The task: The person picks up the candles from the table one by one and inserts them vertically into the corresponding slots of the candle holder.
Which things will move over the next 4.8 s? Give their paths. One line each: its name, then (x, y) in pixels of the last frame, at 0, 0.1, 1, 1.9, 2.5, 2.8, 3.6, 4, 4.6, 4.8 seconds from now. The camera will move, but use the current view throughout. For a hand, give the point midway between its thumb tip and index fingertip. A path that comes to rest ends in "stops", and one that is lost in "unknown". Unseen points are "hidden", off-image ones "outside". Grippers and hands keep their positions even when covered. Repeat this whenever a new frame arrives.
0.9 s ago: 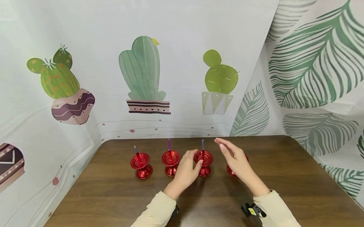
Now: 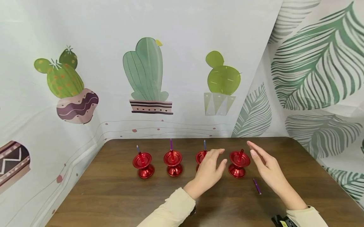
thin purple candle: (257, 187) (257, 187) (257, 187) (257, 187) (256, 184) (254, 184) (255, 175) (261, 157) (250, 143) (246, 142)
left hand: (226, 155) (229, 156) (238, 158) (238, 159) stops
right hand: (250, 148) (252, 149) (258, 160) (256, 174) (256, 183) (256, 188) (262, 179) (265, 162) (251, 145) (248, 144)

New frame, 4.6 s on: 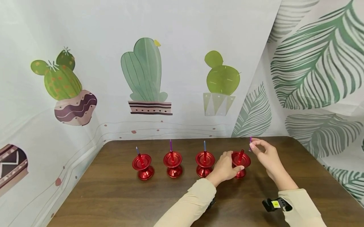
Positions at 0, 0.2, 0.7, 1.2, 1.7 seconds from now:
thin purple candle: (251, 144) (247, 143) (243, 144) stops
right hand: (252, 146) (248, 144) (244, 146) stops

